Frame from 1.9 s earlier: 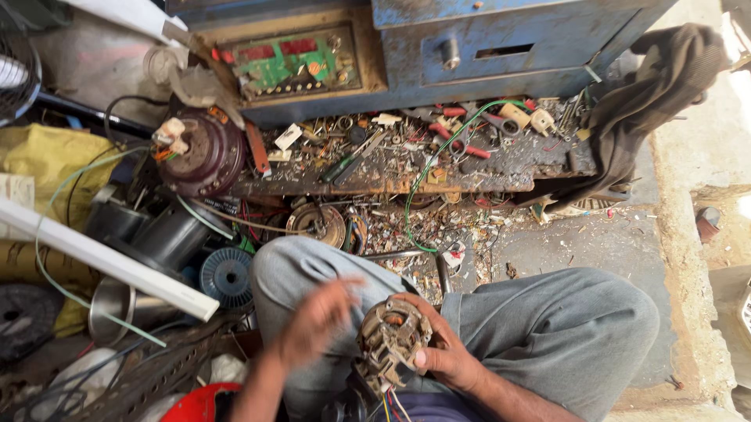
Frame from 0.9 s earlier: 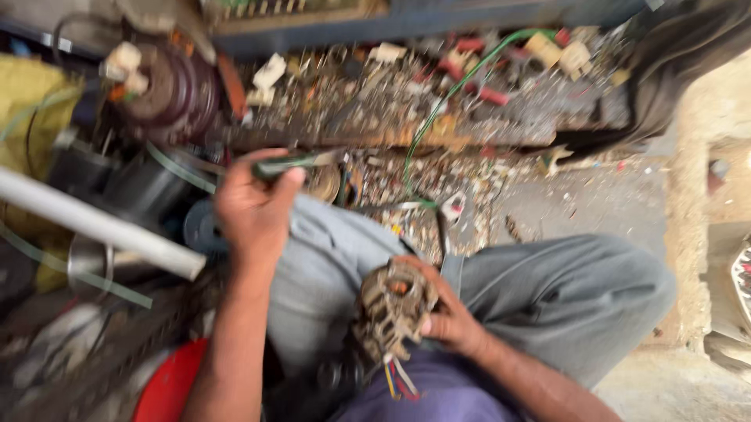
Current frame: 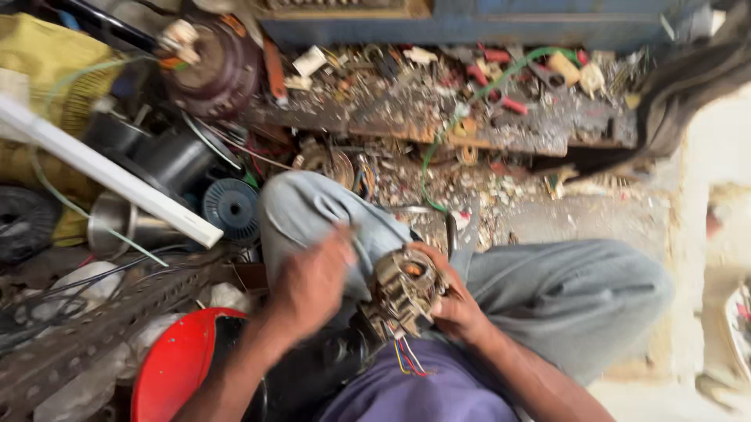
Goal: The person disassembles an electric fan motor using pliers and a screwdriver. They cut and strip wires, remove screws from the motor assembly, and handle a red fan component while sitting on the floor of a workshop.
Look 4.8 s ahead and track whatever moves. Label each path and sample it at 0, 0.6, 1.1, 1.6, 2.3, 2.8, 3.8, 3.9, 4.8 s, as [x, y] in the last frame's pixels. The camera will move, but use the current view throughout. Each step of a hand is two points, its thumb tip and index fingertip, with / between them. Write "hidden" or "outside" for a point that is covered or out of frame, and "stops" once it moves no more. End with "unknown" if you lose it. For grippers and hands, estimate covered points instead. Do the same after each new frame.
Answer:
green-handled screwdriver: [347, 234] [401, 63] [383, 78] stops
red-handled pliers: [489, 80] [489, 80] [489, 80] [511, 75] [515, 60] [442, 66] [282, 362] [255, 355] [324, 283]
left hand: [343, 244]/[350, 215] [394, 84]/[396, 65] [470, 68]/[482, 46] [477, 62]/[469, 55] [488, 57]/[484, 54] [403, 76]/[396, 29] [284, 350]/[289, 294] [255, 350]/[275, 288] [319, 315]/[314, 262]
right hand: [435, 307]/[408, 246] [435, 295]/[410, 240] [431, 291]/[407, 237] [433, 292]/[408, 238] [435, 294]/[409, 240] [439, 292]/[413, 237] [440, 300]/[413, 234] stops

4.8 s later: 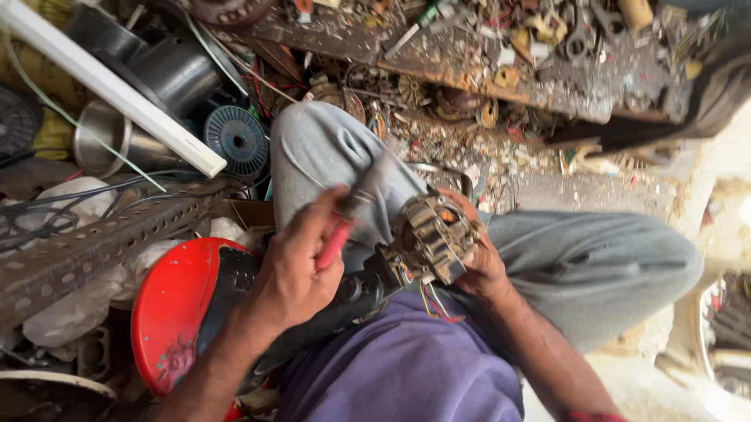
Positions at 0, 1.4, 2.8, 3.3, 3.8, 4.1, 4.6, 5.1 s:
fan motor on black stand with red base: [435, 237] [429, 219] [430, 223] [437, 214] [433, 215] [437, 209] [436, 167] [413, 202]
red-handled pliers: [350, 217] [428, 339] [413, 25] outside outside stops
left hand: [335, 251]/[341, 192] [407, 339]/[393, 314] [394, 81]/[384, 47] [412, 29]/outside [409, 31]/outside [433, 166]/[445, 133] [403, 145]/[410, 125] [399, 176]/[420, 159]
right hand: [465, 256]/[438, 188] [459, 222]/[438, 182] [465, 246]/[438, 180] [470, 230]/[443, 179] [466, 233]/[442, 178] [462, 227]/[441, 173] [452, 173]/[430, 139] [459, 216]/[425, 153]

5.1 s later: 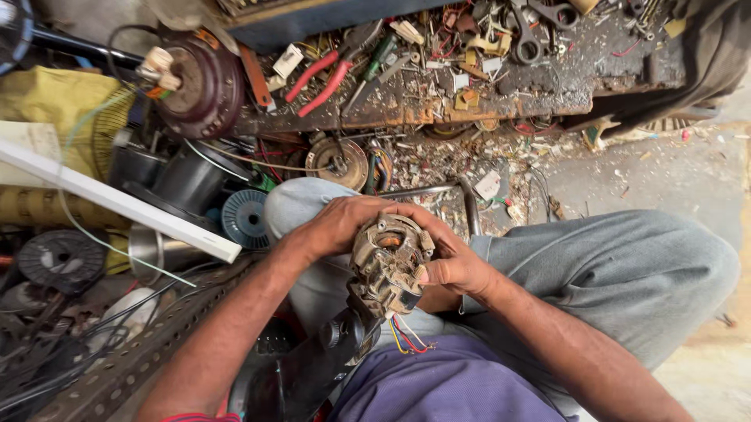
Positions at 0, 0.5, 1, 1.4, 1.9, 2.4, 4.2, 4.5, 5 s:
fan motor on black stand with red base: [391, 261] [398, 264] [401, 275] [397, 288] [403, 277] [401, 222] [418, 220] [396, 230] [407, 241]
long metal screw: hidden hidden hidden hidden hidden hidden hidden [612, 38] [411, 188]
left hand: [378, 232]/[393, 210] [382, 229]/[383, 220] [381, 236]/[393, 228] [388, 233]/[388, 238] [394, 226]/[391, 234] [481, 109]/[468, 104] unknown
right hand: [422, 279]/[386, 214] [426, 275]/[391, 212] [429, 273]/[388, 218] [420, 283]/[379, 225] [424, 266]/[388, 215] [424, 233]/[399, 187] [419, 233]/[403, 187] [416, 237]/[401, 195] [431, 246]/[409, 200]

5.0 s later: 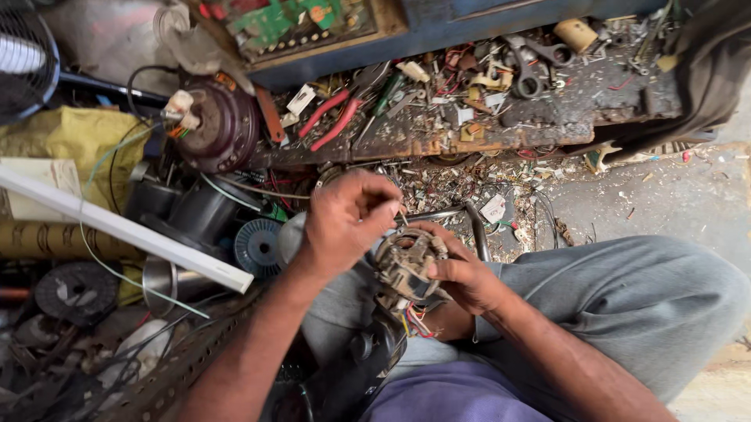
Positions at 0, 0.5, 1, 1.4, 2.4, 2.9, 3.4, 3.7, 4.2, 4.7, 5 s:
fan motor on black stand with red base: [407, 267] [405, 267] [404, 269] [404, 270] [392, 266] [408, 263] [424, 260] [433, 258] [401, 245] [392, 261] [391, 261]
long metal screw: [402, 217] [392, 229] hidden hidden hidden hidden hidden hidden hidden hidden hidden
left hand: [398, 204]/[399, 193] [389, 222]/[387, 214] [384, 239]/[386, 232] [391, 243]/[393, 234] [526, 128]/[527, 122] [653, 39]/[646, 41] unknown
right hand: [429, 270]/[408, 228] [428, 269]/[407, 229] [431, 267]/[407, 227] [433, 272]/[410, 230] [412, 268]/[397, 229] [407, 258]/[400, 220] [401, 267]/[397, 237] [410, 249]/[399, 219] [413, 248]/[406, 221] [406, 254]/[390, 230] [408, 254]/[393, 229]

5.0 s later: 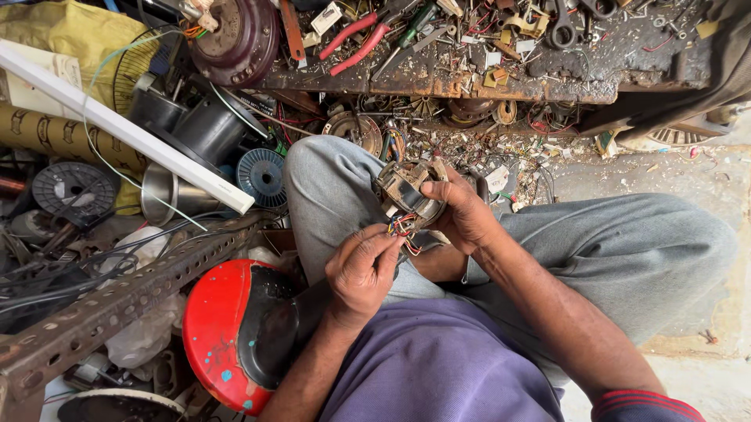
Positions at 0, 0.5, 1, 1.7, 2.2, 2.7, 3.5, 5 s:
fan motor on black stand with red base: [408, 193] [410, 194] [411, 194] [411, 198] [415, 197] [416, 193] [417, 174] [407, 192]
left hand: [399, 238]/[387, 234] [399, 236]/[389, 233] [408, 243]/[405, 235] [403, 249]/[410, 230] [400, 258]/[395, 261] [404, 259]/[404, 252] outside [382, 266]/[391, 242]
right hand: [429, 186]/[413, 165] [429, 188]/[414, 167] [430, 189]/[414, 167] [432, 194]/[414, 165] [436, 196]/[415, 163] [439, 191]/[420, 156] [441, 174]/[419, 152] [427, 188]/[413, 166]

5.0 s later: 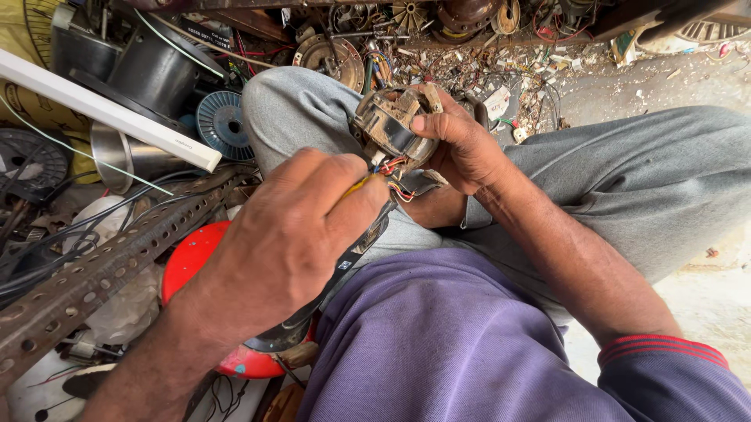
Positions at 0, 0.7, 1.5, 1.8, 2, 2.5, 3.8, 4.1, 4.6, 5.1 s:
small yellow-handled screwdriver: [360, 183] [384, 191] [381, 186] [389, 187] [389, 189] [386, 186] hidden hidden hidden hidden
left hand: [362, 222]/[370, 191] [373, 215]/[371, 194] [379, 209]/[358, 199] [377, 216]/[381, 192] [401, 226]/[373, 181] [403, 217]/[377, 174] [375, 203]/[377, 184] [364, 203]/[366, 195] [356, 195]/[366, 165] [380, 210]/[361, 200]

